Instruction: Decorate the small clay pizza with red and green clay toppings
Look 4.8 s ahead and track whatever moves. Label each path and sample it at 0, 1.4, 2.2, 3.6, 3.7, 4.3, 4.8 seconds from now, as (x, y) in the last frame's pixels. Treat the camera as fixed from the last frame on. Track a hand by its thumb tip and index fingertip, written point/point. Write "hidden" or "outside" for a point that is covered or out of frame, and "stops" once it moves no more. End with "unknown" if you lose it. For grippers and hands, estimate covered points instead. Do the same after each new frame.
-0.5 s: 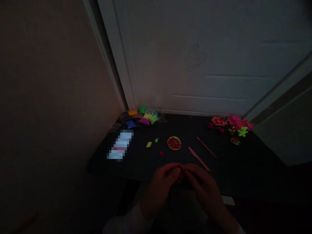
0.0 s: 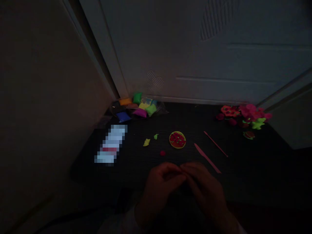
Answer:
tiny red clay topping piece: (182, 171) (183, 163) (184, 166) (180, 163) (180, 164) (183, 164) (185, 164)
left hand: (186, 177)/(184, 172) (182, 164)/(181, 159) (183, 165)/(179, 159) (181, 165)/(179, 164) (181, 166)/(179, 165) (160, 153)/(159, 152) (157, 151)/(159, 149)
right hand: (186, 177)/(180, 172) (186, 170)/(182, 166) (188, 174)/(185, 166) (183, 172)/(179, 164) (184, 173)/(179, 165) (197, 169)/(197, 172) (193, 168)/(186, 162)

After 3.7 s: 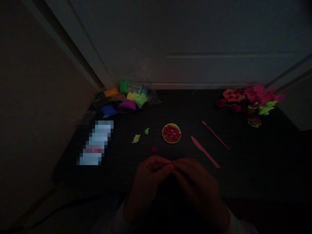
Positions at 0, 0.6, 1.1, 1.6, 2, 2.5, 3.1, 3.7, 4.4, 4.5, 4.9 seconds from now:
tiny red clay topping piece: (173, 164) (176, 163) (178, 162) (180, 162) (180, 164) hidden hidden hidden hidden hidden hidden
left hand: (173, 165)/(171, 164) (149, 152)/(149, 150) (148, 148)/(150, 146) (153, 150)/(157, 148) (156, 154)/(157, 148) (150, 150)/(153, 145) (153, 150)/(153, 143) stops
right hand: (176, 173)/(171, 166) (191, 170)/(192, 172) (187, 167)/(180, 160) (185, 168)/(179, 163) (185, 166)/(180, 164) (185, 166)/(179, 162) (186, 167)/(180, 162) (186, 172)/(180, 162) (181, 185)/(179, 163) (182, 183)/(181, 161) (183, 184)/(182, 162)

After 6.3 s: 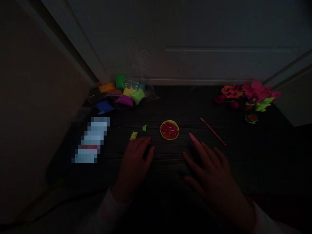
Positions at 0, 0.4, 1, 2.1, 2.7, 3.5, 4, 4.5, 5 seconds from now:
pink plastic clay knife: (195, 140) (195, 140) (199, 145) (205, 147) (196, 159) (190, 161) (189, 161) (195, 156) (190, 159)
right hand: (181, 182)/(179, 159) (182, 179)/(179, 158) (206, 154)/(204, 148) (217, 162)/(205, 148) (207, 174)/(198, 160) (204, 175)/(193, 160) (201, 176)/(191, 161) (199, 175)/(192, 161) (197, 176)/(190, 161)

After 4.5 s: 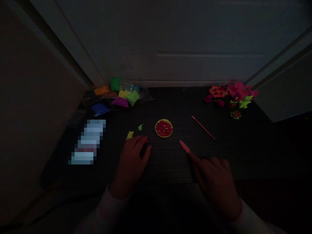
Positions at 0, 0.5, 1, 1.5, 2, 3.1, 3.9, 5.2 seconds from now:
pink plastic clay knife: (188, 150) (183, 153) (180, 157) (180, 157) (180, 156) (187, 149) (183, 150) (183, 152)
left hand: (149, 147)/(148, 138) (149, 147)/(148, 138) (149, 147)/(148, 138) (149, 147)/(148, 138) (149, 147)/(148, 138) (149, 147)/(148, 138) (149, 147)/(148, 139) (173, 161)/(181, 152)

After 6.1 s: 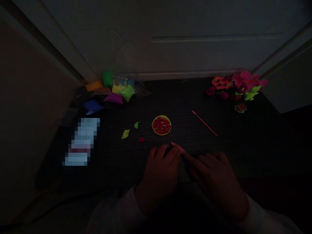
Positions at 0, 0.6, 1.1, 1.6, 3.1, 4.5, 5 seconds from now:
pink plastic clay knife: (182, 150) (181, 151) (191, 157) (186, 170) (186, 190) (182, 198) (186, 196)
tiny red clay topping piece: hidden hidden (181, 150) (177, 165) (177, 183) hidden hidden
left hand: (176, 162)/(182, 150) (176, 164)/(182, 150) (165, 153)/(167, 144) (169, 163)/(175, 159) (181, 193)/(182, 189) (166, 196)/(172, 185) (166, 191)/(177, 185)
right hand: (192, 166)/(182, 154) (193, 165)/(183, 154) (207, 166)/(197, 160) (201, 180)/(188, 173) (210, 200)/(194, 195) (216, 210)/(199, 204) (213, 205)/(197, 199)

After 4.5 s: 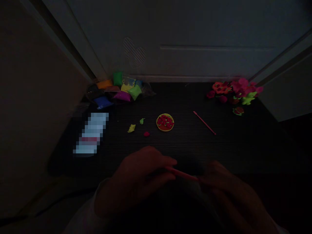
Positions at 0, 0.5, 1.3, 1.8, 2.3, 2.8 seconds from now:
pink plastic clay knife: (184, 175) (187, 173) (192, 145) (197, 141) (192, 136) (192, 136)
left hand: (170, 176)/(175, 166) (170, 172)/(180, 166) (164, 152)/(168, 150) (162, 149)/(166, 146) (163, 150)/(166, 148) (161, 150)/(165, 148)
right hand: (213, 191)/(198, 183) (210, 188)/(197, 180) (206, 157)/(198, 150) (205, 148)/(202, 144) (177, 154)/(174, 150) (165, 151)/(164, 149)

